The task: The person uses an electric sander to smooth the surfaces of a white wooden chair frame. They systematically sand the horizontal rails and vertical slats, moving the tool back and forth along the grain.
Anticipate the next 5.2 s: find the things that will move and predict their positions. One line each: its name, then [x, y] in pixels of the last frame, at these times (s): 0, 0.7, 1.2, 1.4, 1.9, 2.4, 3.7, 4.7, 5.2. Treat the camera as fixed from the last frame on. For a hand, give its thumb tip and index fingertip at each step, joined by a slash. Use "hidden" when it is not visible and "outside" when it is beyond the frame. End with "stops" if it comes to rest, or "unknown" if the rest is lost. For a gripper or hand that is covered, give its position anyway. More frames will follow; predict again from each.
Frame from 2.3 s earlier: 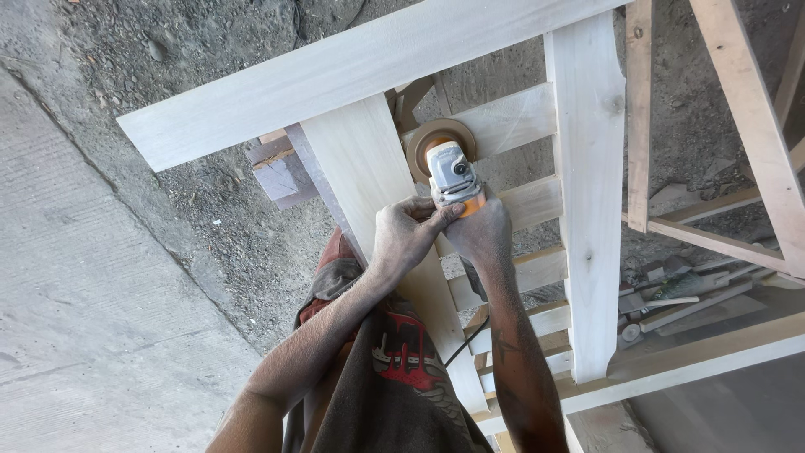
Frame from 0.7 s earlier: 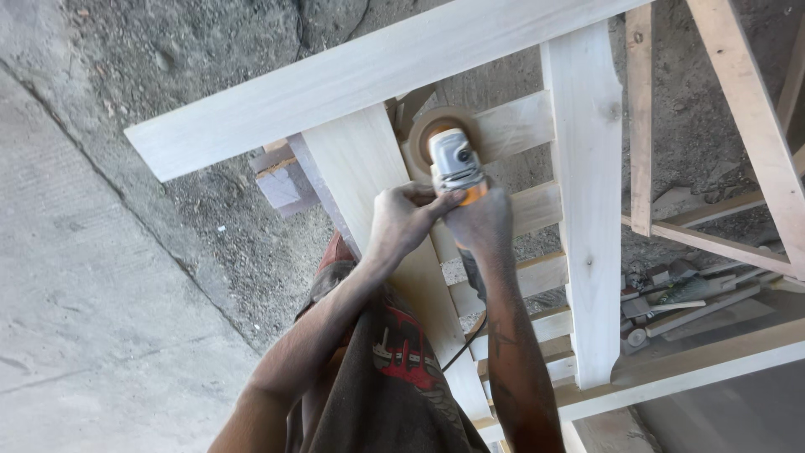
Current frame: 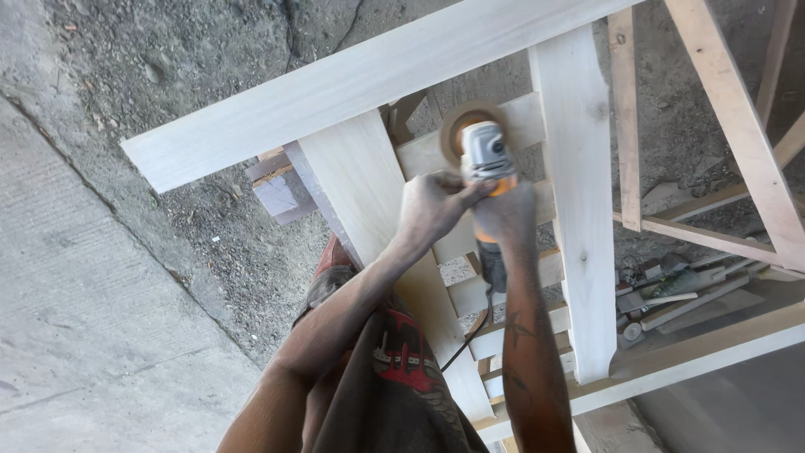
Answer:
orange and silver electric disc sander: [492, 176] [502, 161] [518, 145] [521, 152] [504, 182] [528, 158] [499, 170] [492, 188] [515, 184]
left hand: [489, 190]/[468, 190] [502, 175]/[477, 178] [521, 157]/[492, 164] [525, 163]/[494, 166] [504, 195]/[478, 196] [529, 172]/[500, 175] [503, 182]/[478, 184] [496, 204]/[473, 201] [516, 199]/[489, 198]
right hand: [463, 186]/[483, 180] [475, 191]/[502, 179] [496, 174]/[518, 176] [494, 183]/[523, 175] [483, 204]/[506, 194] [501, 184]/[527, 179] [476, 195]/[502, 186] [477, 209]/[502, 194] [493, 206]/[516, 187]

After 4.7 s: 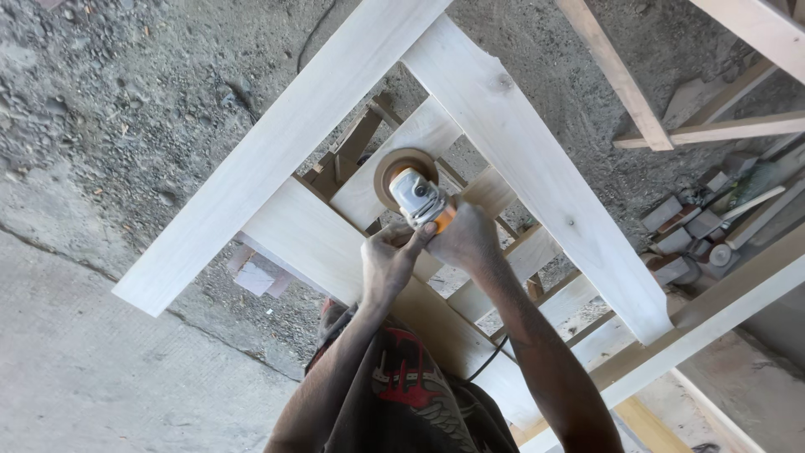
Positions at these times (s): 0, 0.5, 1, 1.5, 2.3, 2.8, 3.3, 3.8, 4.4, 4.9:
orange and silver electric disc sander: [431, 214] [448, 204] [417, 246] [418, 250] [435, 237] [409, 252] [403, 252] [392, 239] [411, 219] [421, 208]
left hand: [430, 232]/[419, 232] [446, 223]/[431, 224] [412, 266]/[401, 260] [412, 269]/[402, 265] [427, 257]/[417, 252] [401, 273]/[394, 267] [397, 271]/[389, 267] [384, 256]/[379, 254] [407, 235]/[398, 234] [418, 226]/[407, 226]
right hand: [425, 238]/[449, 213] [434, 232]/[456, 204] [408, 273]/[429, 243] [405, 274]/[429, 248] [415, 260]/[438, 242] [397, 276]/[424, 256] [391, 274]/[414, 250] [383, 264]/[413, 248] [400, 247]/[426, 232] [406, 234]/[436, 216]

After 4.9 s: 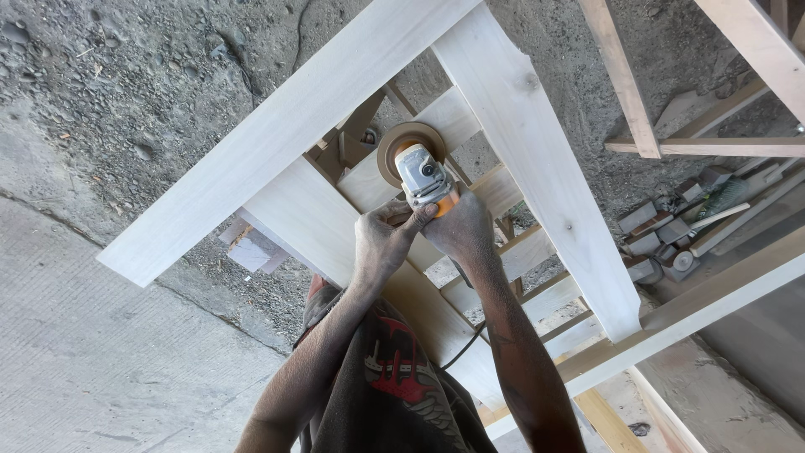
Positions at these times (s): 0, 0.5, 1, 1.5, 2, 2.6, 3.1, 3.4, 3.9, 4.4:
orange and silver electric disc sander: [434, 195] [439, 188] [451, 179] [455, 170] [416, 211] [411, 211] [402, 213] [428, 200] [446, 177] [439, 186]
left hand: [431, 215]/[416, 213] [436, 204]/[421, 203] [446, 196]/[430, 196] [451, 187]/[432, 190] [416, 227]/[404, 223] [412, 218]/[406, 216] [399, 225]/[393, 223] [418, 217]/[409, 216] [438, 194]/[427, 196] [407, 215]/[405, 214]
right hand: [415, 221]/[446, 204] [420, 209]/[448, 183] [429, 206]/[458, 182] [436, 200]/[461, 184] [404, 232]/[433, 206] [395, 226]/[423, 193] [390, 230]/[411, 190] [406, 224]/[433, 208] [422, 201]/[445, 178] [416, 207]/[442, 190]

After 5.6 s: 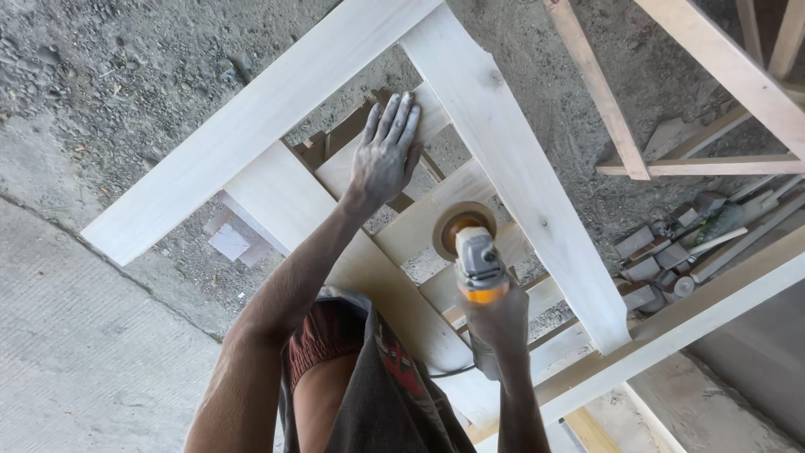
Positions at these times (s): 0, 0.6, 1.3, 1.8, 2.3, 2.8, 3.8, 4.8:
orange and silver electric disc sander: [484, 286] [461, 277] [458, 251] [447, 248] [439, 250] [451, 249] [437, 258] [431, 273]
left hand: [421, 141]/[413, 102] [387, 141]/[373, 105] [294, 239]/[254, 236] [295, 231]/[255, 228] stops
right hand: [460, 290]/[476, 270] [442, 288]/[453, 270] [437, 267]/[451, 256] [428, 268]/[442, 250] [421, 270]/[437, 256] [431, 267]/[448, 247] [419, 276]/[440, 255] [414, 291]/[428, 273]

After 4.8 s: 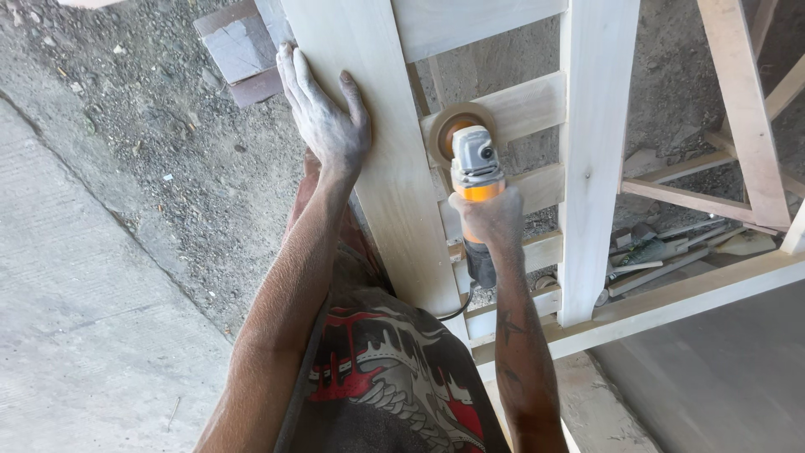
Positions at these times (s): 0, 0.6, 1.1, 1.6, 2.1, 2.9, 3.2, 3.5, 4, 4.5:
orange and silver electric disc sander: [479, 185] [472, 168] [482, 196] [480, 198] [536, 165] [549, 122] [524, 125] [553, 117] [543, 120] [548, 132]
left hand: [342, 77]/[292, 53] [342, 77]/[291, 53] [343, 76]/[293, 51] [345, 73]/[294, 48] [347, 67]/[296, 43] [351, 57]/[295, 32] [352, 51]/[300, 25] stops
right hand: [456, 201]/[472, 187] [447, 183]/[464, 175] [459, 209]/[479, 200] [458, 211]/[478, 204] [508, 180]/[526, 168] [518, 146]/[548, 138] [501, 150]/[527, 141] [524, 141]/[549, 134] [518, 146]/[544, 136] [517, 158]/[541, 149]

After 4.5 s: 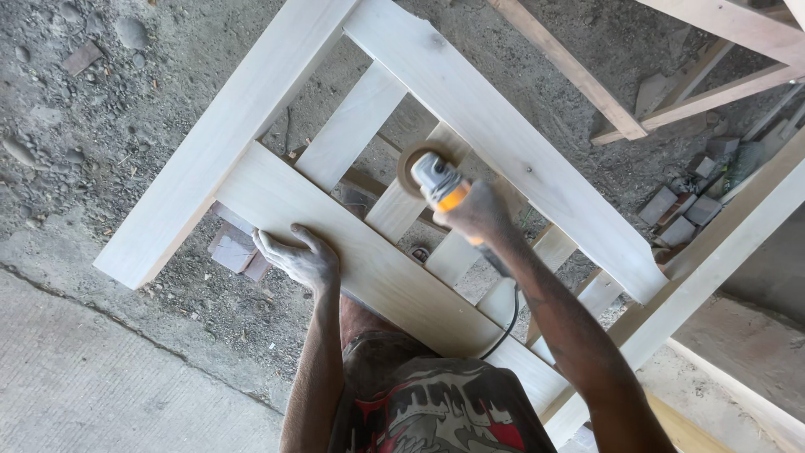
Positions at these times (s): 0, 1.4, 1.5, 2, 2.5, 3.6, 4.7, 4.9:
orange and silver electric disc sander: [449, 193] [467, 182] [450, 212] [446, 223] [436, 234] [443, 224] [433, 216] [422, 227]
right hand: [437, 223]/[456, 205] [448, 203]/[460, 194] [440, 226]/[453, 217] [440, 236]/[450, 223] [429, 256]/[441, 243] [432, 246]/[444, 233] [419, 241]/[432, 227] [415, 252]/[429, 240]

